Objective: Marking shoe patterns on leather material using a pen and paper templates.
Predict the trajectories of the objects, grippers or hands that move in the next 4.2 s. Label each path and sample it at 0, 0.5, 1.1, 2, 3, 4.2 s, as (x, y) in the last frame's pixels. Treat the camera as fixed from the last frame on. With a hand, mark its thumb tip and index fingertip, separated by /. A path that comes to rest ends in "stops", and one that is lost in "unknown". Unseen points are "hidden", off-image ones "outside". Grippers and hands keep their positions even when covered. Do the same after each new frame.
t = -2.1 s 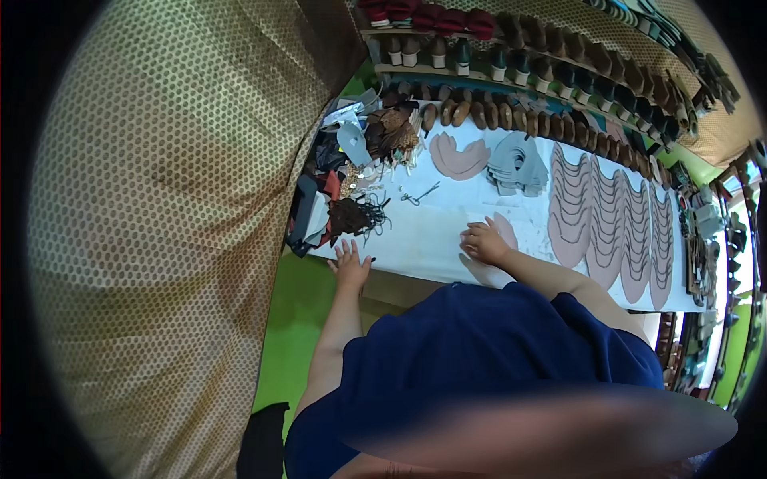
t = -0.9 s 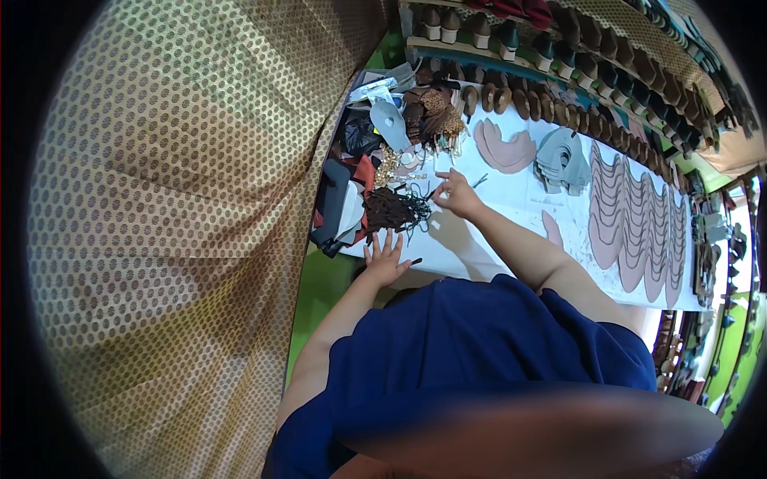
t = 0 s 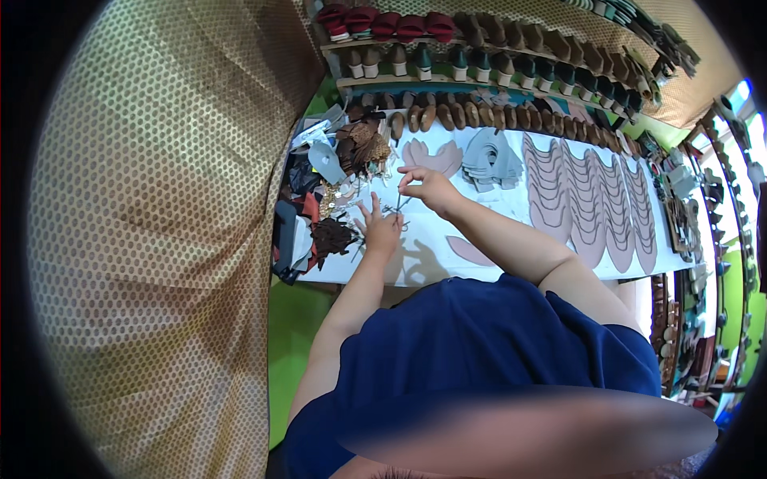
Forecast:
thin dark tape strip: (399, 200) (504, 194) (505, 228) (493, 233) (477, 237) (476, 246)
left hand: (403, 222)/(398, 215) (354, 237)/(329, 218) (370, 237)/(364, 220) (446, 265)/(439, 236) (451, 265)/(449, 241) (451, 259)/(449, 239)
right hand: (400, 193)/(403, 192) (509, 180)/(509, 180) (478, 236)/(479, 234) (448, 243)/(449, 243) (507, 236)/(504, 235) (506, 258)/(505, 254)

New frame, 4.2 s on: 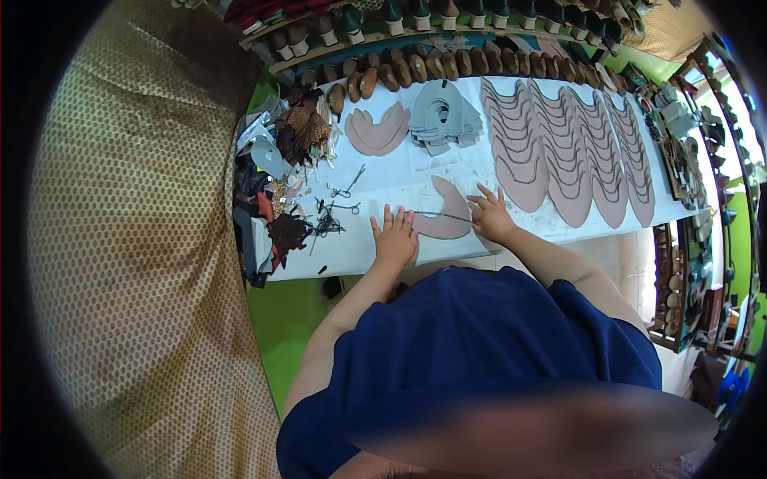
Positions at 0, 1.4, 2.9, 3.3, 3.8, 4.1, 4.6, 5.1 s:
pink U-shaped leather shoe upper: (449, 224) (450, 223) (439, 234) (436, 236) (436, 236) (435, 236) (439, 234) hidden
thin dark tape strip: (441, 216) (447, 226) (435, 235) (430, 232) (428, 233) (429, 236) (430, 237) (437, 224)
left hand: (415, 233)/(410, 212) (419, 236)/(414, 210) (415, 247)/(417, 231) (403, 234)/(396, 209) (403, 232)/(394, 205) (417, 247)/(416, 220) (422, 245)/(418, 216) unknown
right hand: (477, 224)/(475, 219) (481, 243)/(483, 242) (473, 251)/(474, 251) (464, 257)/(465, 254) (460, 260)/(460, 257) (461, 257)/(461, 255) (463, 253)/(463, 251) (474, 222)/(473, 218)

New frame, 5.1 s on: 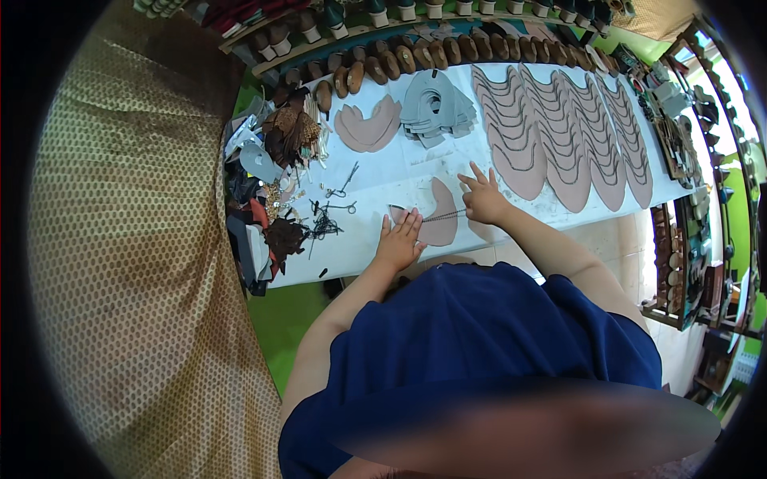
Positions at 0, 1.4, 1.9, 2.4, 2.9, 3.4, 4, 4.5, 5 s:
pink U-shaped leather shoe upper: hidden (439, 228) (433, 226) (421, 232) stops
thin dark tape strip: (435, 218) (436, 207) (423, 216) (420, 218) (425, 214) (426, 209) (425, 205) stops
right hand: (473, 213)/(471, 209) (458, 186)/(455, 184) (460, 223)/(454, 217) (441, 244)/(438, 239) (453, 205)/(450, 201) (443, 194)/(443, 191) (437, 191)/(432, 181) stops

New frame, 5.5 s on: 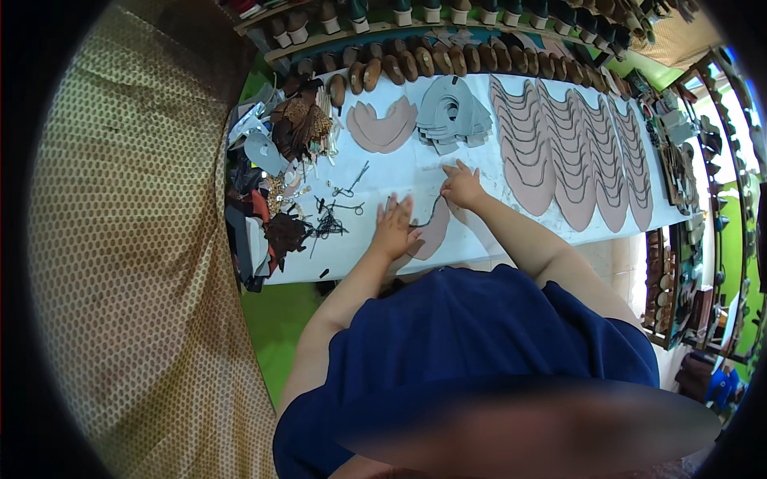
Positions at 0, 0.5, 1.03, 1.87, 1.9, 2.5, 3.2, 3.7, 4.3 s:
pink U-shaped leather shoe upper: (425, 241) (418, 241) (409, 247) (409, 246) (408, 247) (411, 244) (405, 249) (412, 236) (572, 203)
thin dark tape strip: (425, 224) (412, 226) (399, 221) (386, 208) (384, 209) (409, 227) (398, 222) (413, 230) hidden
left hand: (419, 232)/(411, 198) (339, 265)/(316, 243) (344, 262)/(324, 238) (350, 267)/(328, 234) stops
right hand: (446, 196)/(445, 195) (444, 229)/(431, 211) (428, 244)/(417, 220) (402, 215)/(399, 190) (402, 215)/(398, 190) (433, 227)/(439, 197) (426, 253)/(420, 221) (438, 235)/(432, 228) (579, 183)/(571, 172)

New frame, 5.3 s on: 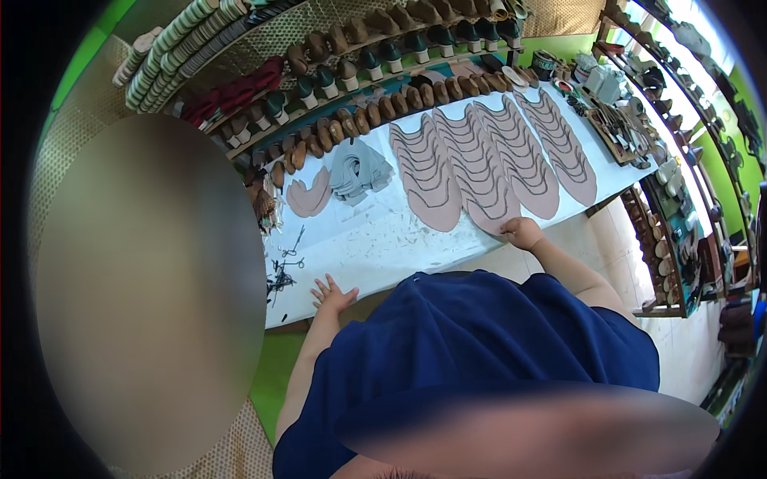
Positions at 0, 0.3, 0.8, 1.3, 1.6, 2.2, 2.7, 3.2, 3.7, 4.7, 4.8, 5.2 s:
pink U-shaped leather shoe upper: (494, 220) (485, 184) (485, 201) (493, 220) (492, 220) (491, 211) (500, 220) stops
thin dark tape strip: (493, 217) (490, 209) (485, 196) (491, 216) (491, 217) (487, 208) (499, 216) stops
pink U-shaped leather shoe upper: (309, 199) (309, 199) (309, 199) (309, 199) (309, 199) (309, 199) (309, 199) (313, 197) (297, 170) (284, 204) (288, 206) (369, 175)
pink U-shaped leather shoe upper: hidden hidden hidden hidden hidden hidden hidden hidden (301, 189) (292, 225) (299, 226) (334, 236)
right hand: (510, 232)/(504, 231) (501, 168)/(495, 166) (504, 205)/(498, 202) (507, 235)/(501, 235) (506, 236)/(501, 232) (487, 225)/(490, 202) (343, 224)/(329, 209) (331, 200)/(329, 199) (310, 161)/(313, 159) (298, 194)/(300, 192) (303, 195)/(305, 193) (404, 162)/(404, 158)

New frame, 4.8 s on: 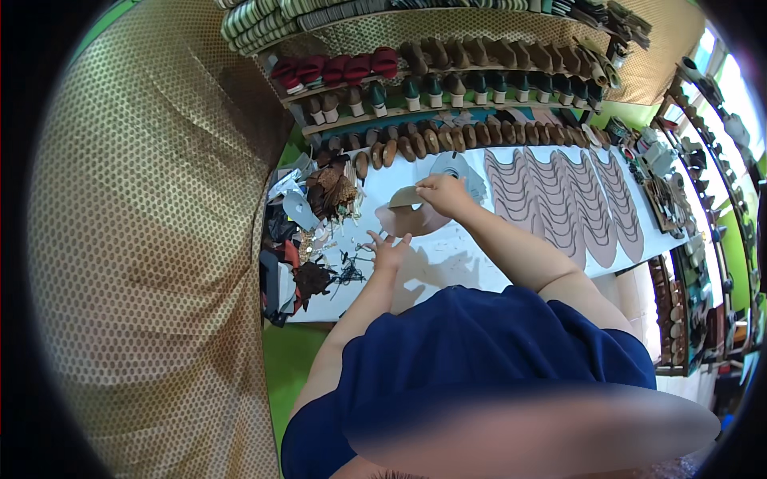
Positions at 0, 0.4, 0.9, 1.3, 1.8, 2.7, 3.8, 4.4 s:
pink U-shaped leather shoe upper: (406, 198) (483, 192) (531, 241) (505, 240) (438, 244) (437, 266) (436, 247) (436, 247)
pink U-shaped leather shoe upper: (407, 222) (419, 241) (376, 171) (397, 199) stops
left hand: (409, 235)/(395, 229) (390, 232)/(388, 230) (371, 180)/(370, 184) (389, 241)/(365, 230) (363, 262)/(342, 249) (340, 293)/(325, 277) (347, 301)/(325, 282) (348, 302)/(329, 281)
right hand: (419, 192)/(417, 190) (514, 189)/(510, 185) (536, 220)/(535, 218) (512, 235)/(512, 232) (459, 258)/(450, 251) (450, 255)/(451, 250) (370, 253)/(370, 250) (355, 247)/(357, 247)

